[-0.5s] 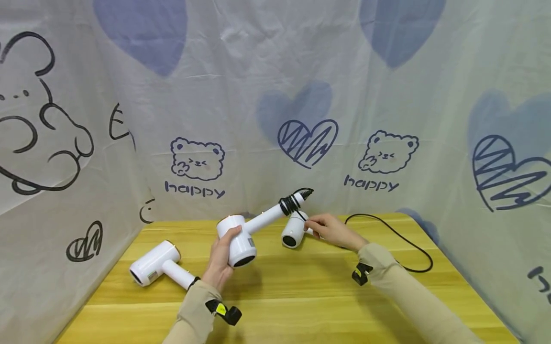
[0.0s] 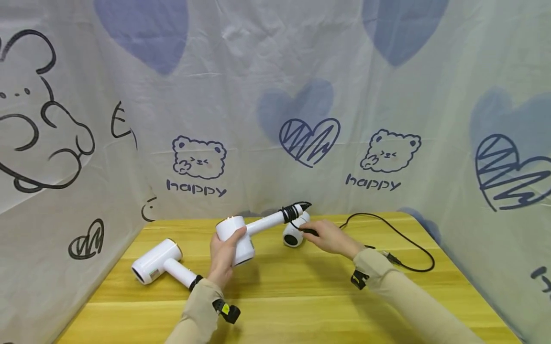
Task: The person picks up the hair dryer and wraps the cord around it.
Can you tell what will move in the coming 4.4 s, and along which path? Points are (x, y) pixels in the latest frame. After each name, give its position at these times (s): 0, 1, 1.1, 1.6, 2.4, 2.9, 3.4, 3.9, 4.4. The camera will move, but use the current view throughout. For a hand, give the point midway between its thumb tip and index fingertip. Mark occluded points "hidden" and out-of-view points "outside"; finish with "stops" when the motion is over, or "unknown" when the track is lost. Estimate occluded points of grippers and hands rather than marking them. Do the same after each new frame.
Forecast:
white hair dryer with copper ring: (252, 228) (247, 245) (245, 245) (248, 247) (224, 243) (219, 245) stops
left hand: (237, 224) (234, 233) (234, 233) (233, 237) (212, 229) (211, 229) (209, 231) (212, 232) (230, 228)
right hand: (297, 229) (286, 235) (287, 243) (279, 252) (258, 244) (248, 252) (244, 258) (249, 258) (266, 262)

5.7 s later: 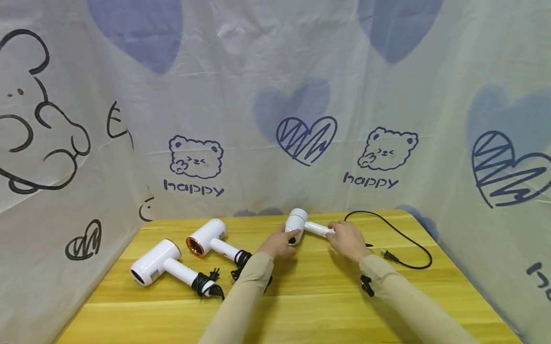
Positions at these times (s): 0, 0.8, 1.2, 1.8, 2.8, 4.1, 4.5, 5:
plain white hair dryer with black cord: (311, 227) (305, 237) (305, 236) (295, 229) (274, 227) (265, 225) (269, 233) (266, 227)
left hand: (294, 236) (287, 238) (285, 229) (274, 227) (262, 222) (251, 219) (256, 223) (250, 221)
right hand: (323, 228) (332, 232) (335, 238) (335, 247) (317, 235) (312, 226) (307, 226) (299, 217)

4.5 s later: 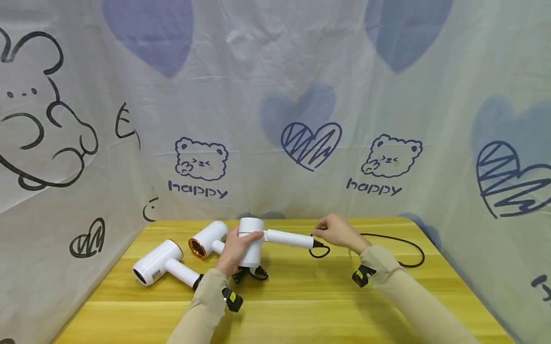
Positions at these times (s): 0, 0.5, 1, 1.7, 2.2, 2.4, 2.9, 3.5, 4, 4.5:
plain white hair dryer with black cord: (271, 236) (269, 230) (265, 223) (273, 239) (268, 234) (267, 230) (267, 227) (271, 237) (267, 234) (267, 229)
right hand: (309, 230) (301, 221) (304, 237) (309, 219) (306, 216) (303, 221) (304, 237) (306, 229) (300, 223) (298, 222)

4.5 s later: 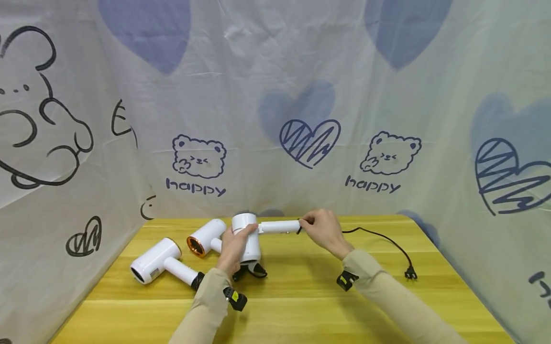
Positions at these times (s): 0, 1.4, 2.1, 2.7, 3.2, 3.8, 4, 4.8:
plain white hair dryer with black cord: (265, 227) (267, 226) (274, 239) (264, 230) (255, 223) (254, 220) (254, 217) (267, 226)
left hand: (251, 222) (255, 222) (263, 233) (250, 226) (242, 223) (241, 223) (240, 221) (256, 226)
right hand: (296, 219) (310, 228) (316, 210) (305, 207) (296, 223) (295, 230) (300, 229) (314, 224)

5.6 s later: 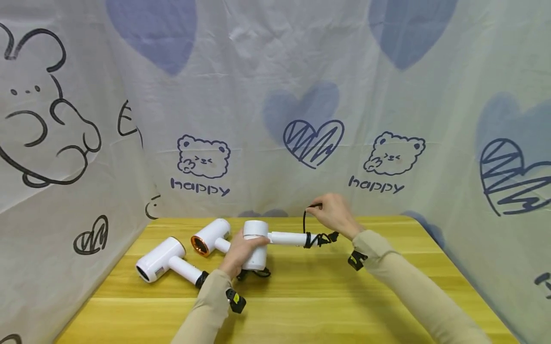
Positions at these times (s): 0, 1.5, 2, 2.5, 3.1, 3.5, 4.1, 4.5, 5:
plain white hair dryer with black cord: (275, 238) (262, 217) (267, 214) (281, 228) (280, 240) (278, 238) (267, 220) (266, 219) (271, 231)
left hand: (263, 232) (249, 219) (254, 217) (268, 225) (269, 233) (265, 231) (252, 217) (253, 216) (259, 225)
right hand: (304, 208) (304, 233) (311, 238) (324, 226) (318, 206) (313, 208) (303, 225) (304, 233) (319, 238)

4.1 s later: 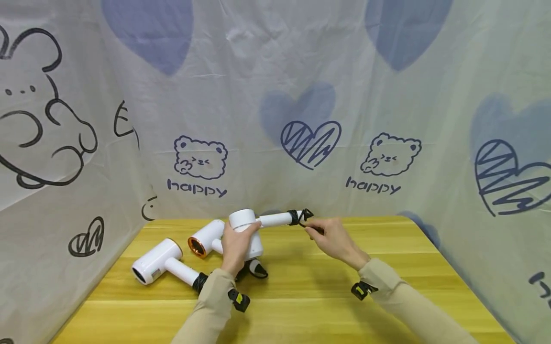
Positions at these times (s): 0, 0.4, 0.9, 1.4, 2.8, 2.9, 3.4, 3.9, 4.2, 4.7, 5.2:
plain white hair dryer with black cord: (264, 221) (264, 220) (269, 232) (275, 244) (271, 226) (269, 227) (266, 234) (272, 240) stops
left hand: (250, 218) (250, 217) (257, 226) (264, 234) (255, 218) (255, 218) (252, 217) (258, 222) stops
right hand: (300, 226) (302, 234) (316, 238) (312, 234) (300, 231) (298, 230) (291, 234) (296, 241) (299, 244) (297, 243) (298, 237)

